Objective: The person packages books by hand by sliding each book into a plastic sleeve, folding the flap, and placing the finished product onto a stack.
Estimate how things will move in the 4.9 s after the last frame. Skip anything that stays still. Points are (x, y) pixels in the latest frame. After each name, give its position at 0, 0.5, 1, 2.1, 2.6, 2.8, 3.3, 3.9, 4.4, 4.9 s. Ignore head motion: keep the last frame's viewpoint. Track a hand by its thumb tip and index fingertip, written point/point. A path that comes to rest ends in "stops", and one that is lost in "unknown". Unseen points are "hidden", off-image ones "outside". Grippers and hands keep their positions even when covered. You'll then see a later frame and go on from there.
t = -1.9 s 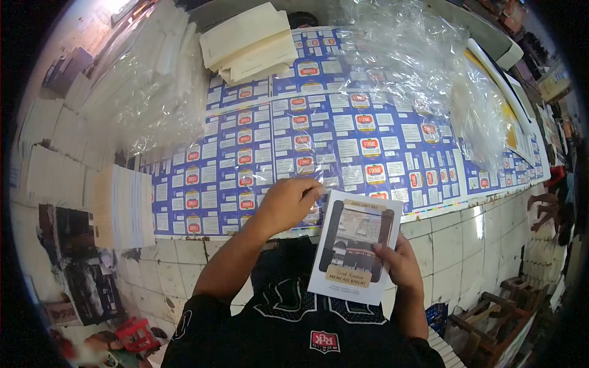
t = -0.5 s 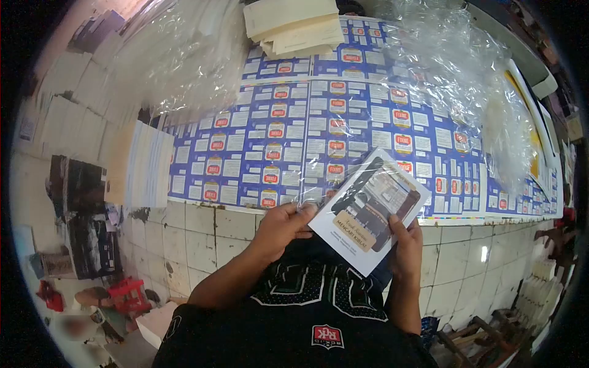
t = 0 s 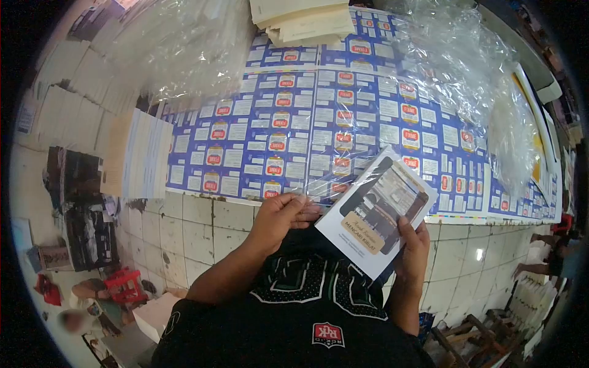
white paperback book with photo cover: (377, 213) (377, 209) (379, 210) (380, 220) (379, 213) (367, 210) (322, 250) (319, 245) (326, 186) (319, 131)
clear plastic sleeve: (342, 149) (341, 148) (343, 148) (344, 151) (344, 153) (345, 154) (328, 182) (320, 193) (325, 191) (318, 156)
left hand: (302, 194)/(311, 201) (306, 201)/(313, 207) (304, 202)/(313, 207) (304, 203)/(313, 208) (313, 215)/(317, 208) (319, 220)/(323, 209) (277, 234)/(286, 221) (275, 226)/(283, 225) (278, 215)/(292, 220) (290, 181)/(297, 175)
right hand: (403, 216)/(402, 204) (403, 216)/(403, 204) (409, 215)/(403, 204) (405, 226)/(405, 213) (400, 223)/(402, 212) (388, 225)/(392, 212) (369, 223)/(361, 216) (357, 241)/(354, 228) (368, 223)/(362, 216) (353, 188)/(350, 189)

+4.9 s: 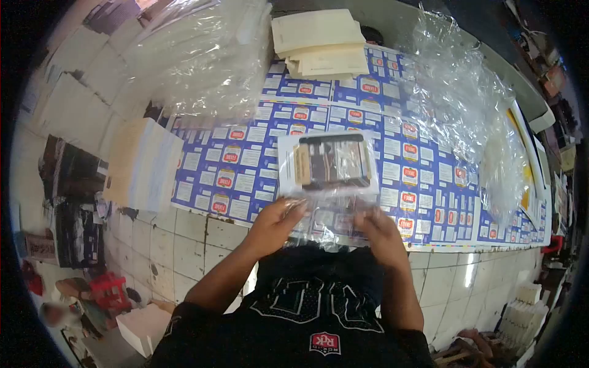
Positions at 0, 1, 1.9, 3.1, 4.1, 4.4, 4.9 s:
white paperback book with photo cover: (329, 165) (333, 124) stops
white paperback book with photo cover: (124, 163) (146, 171) (402, 273) (358, 264) (346, 247) (349, 248) (355, 240)
clear plastic sleeve: (329, 189) (333, 173) (344, 171) (343, 180) (339, 185) (343, 188) (345, 188)
left hand: (302, 210)/(307, 205) (132, 237)/(117, 221) (335, 229)/(333, 223) (293, 238)/(302, 248) (303, 243)/(311, 244) (306, 242)/(314, 240) (330, 290)/(306, 250)
right hand: (359, 220)/(355, 220) (372, 245)/(379, 227) (418, 287)/(419, 270) (376, 274)/(377, 262) (356, 276)/(355, 265) (385, 275)/(417, 231) (384, 266)/(405, 224)

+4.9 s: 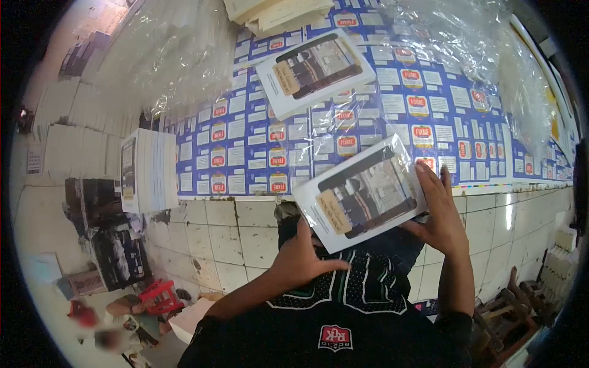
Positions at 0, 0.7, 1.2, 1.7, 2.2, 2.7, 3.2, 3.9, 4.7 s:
white paperback book with photo cover: (315, 72) (309, 57) (293, 91) (260, 82) hidden hidden hidden hidden hidden
white paperback book with photo cover: (361, 193) (330, 117) (312, 165) (310, 171) (85, 27) (99, 31) hidden hidden hidden
clear plastic sleeve: (338, 133) (322, 99) (309, 153) (305, 173) (83, 28) (100, 29) hidden hidden hidden
clear plastic sleeve: hidden hidden hidden hidden hidden hidden hidden (401, 94) (348, 108)
left hand: (344, 257)/(313, 214) (288, 178)/(278, 169) (245, 230)/(260, 215) (192, 323)/(205, 307) (44, 100)/(51, 92) (103, 47)/(95, 32) (100, 38)/(90, 26) (313, 173)/(304, 137) (335, 197)/(324, 153)
right hand: (406, 220)/(420, 165) (392, 149)/(403, 121) (413, 171)/(382, 173) (386, 111)/(385, 101) outside (67, 58)/(66, 44) (409, 83)/(404, 27) (419, 93)/(435, 76) (365, 98)/(388, 62)

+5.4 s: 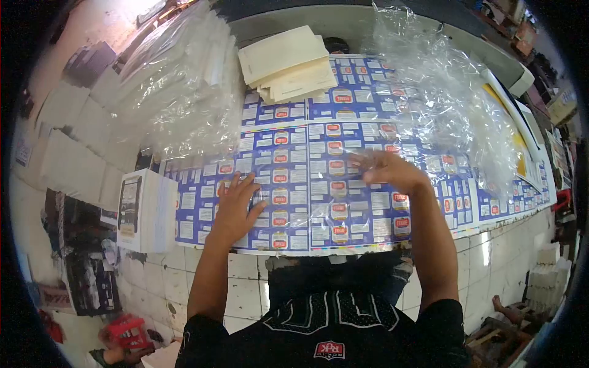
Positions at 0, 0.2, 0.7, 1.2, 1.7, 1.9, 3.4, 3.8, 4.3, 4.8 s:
white paperback book with photo cover: (131, 209) (131, 209) (131, 209) (131, 209) (131, 209) (131, 209) (131, 209) (128, 212) (133, 206) (300, 260)
clear plastic sleeve: (331, 179) (315, 188) (326, 197) (288, 184) (297, 190) (317, 183) stops
left hand: (264, 203)/(256, 186) (263, 202)/(255, 181) (274, 183)/(265, 163) (250, 176)/(239, 169) (288, 196)/(290, 197) (282, 199)/(288, 208) (145, 229)/(131, 219) (149, 234)/(134, 225) (132, 217)/(119, 218) (244, 272)/(225, 249)
right hand: (361, 159)/(359, 163) (363, 160)/(361, 170) (379, 191)/(381, 199) (368, 169)/(384, 147) (295, 222)/(297, 198) (347, 174)/(347, 173) (345, 244)/(351, 207) (314, 276)/(313, 248) (310, 281)/(310, 257) (322, 308)/(320, 251)

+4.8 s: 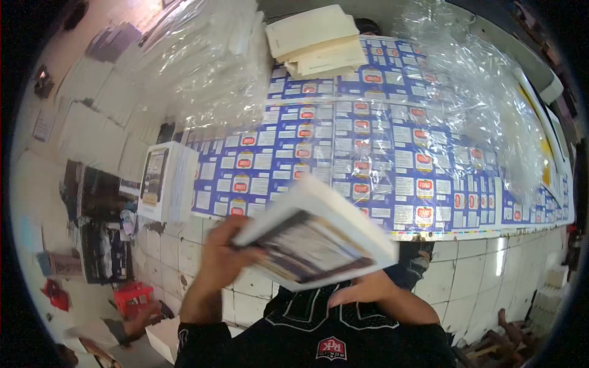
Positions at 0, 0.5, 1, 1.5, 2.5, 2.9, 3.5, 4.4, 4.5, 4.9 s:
white paperback book with photo cover: (315, 237) (405, 267) (372, 243) (385, 228) (331, 257) (332, 270) (344, 225) (343, 136) (344, 131) (344, 131)
white paperback book with photo cover: (154, 180) (154, 180) (154, 180) (154, 180) (154, 180) (154, 180) (154, 180) (154, 180) (154, 175) (185, 180)
clear plastic sleeve: (342, 152) (355, 158) (358, 161) (350, 167) (329, 193) (338, 207) (344, 197) (340, 172) (340, 176) (342, 170)
left hand: (254, 244)/(238, 219) (332, 182)/(332, 157) (325, 200)/(323, 188) (321, 207)/(319, 198) (291, 228)/(292, 222) (299, 276)/(299, 264) (302, 223)/(308, 220) (229, 191)/(211, 178) (181, 178)/(151, 166) (187, 216)/(168, 189)
right hand: (331, 293)/(337, 231) (431, 267)/(429, 245) (401, 242)/(400, 226) (413, 233)/(414, 221) (406, 233)/(393, 223) (371, 284)/(373, 270) (382, 235)/(383, 223) (379, 205)/(379, 185) (370, 192)/(372, 170) (407, 211)/(431, 186)

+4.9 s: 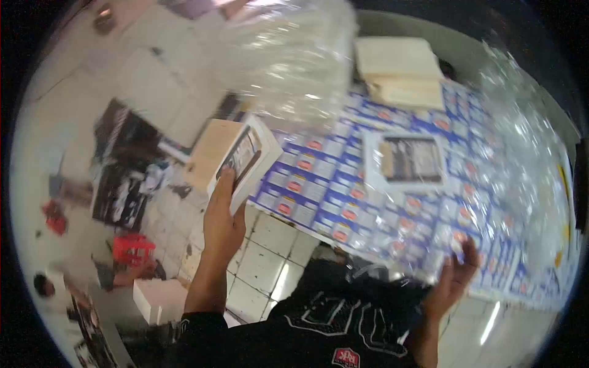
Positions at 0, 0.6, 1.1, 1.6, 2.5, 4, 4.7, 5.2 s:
white paperback book with photo cover: (405, 161) (405, 161) (405, 161) (405, 161) (405, 161) (405, 161) (405, 161) (405, 174)
white paperback book with photo cover: (243, 162) (448, 328) (390, 318) (400, 305) (403, 298) (405, 287) (379, 278) (393, 244)
clear plastic sleeve: (400, 202) (402, 204) (402, 209) (398, 212) (404, 214) (403, 230) (392, 224) (396, 214)
left hand: (241, 199)/(231, 167) (390, 280)/(399, 260) (405, 256)/(396, 255) (356, 264)/(359, 272) (356, 273)/(361, 277) (369, 284)/(374, 284) (349, 293)/(347, 257) (354, 275)/(342, 253)
right hand: (444, 256)/(469, 240) (460, 339)/(461, 327) (411, 328)/(419, 306) (419, 315)/(421, 302) (421, 311)/(426, 299) (415, 306)/(421, 293) (399, 316)/(429, 283) (418, 288)/(441, 275)

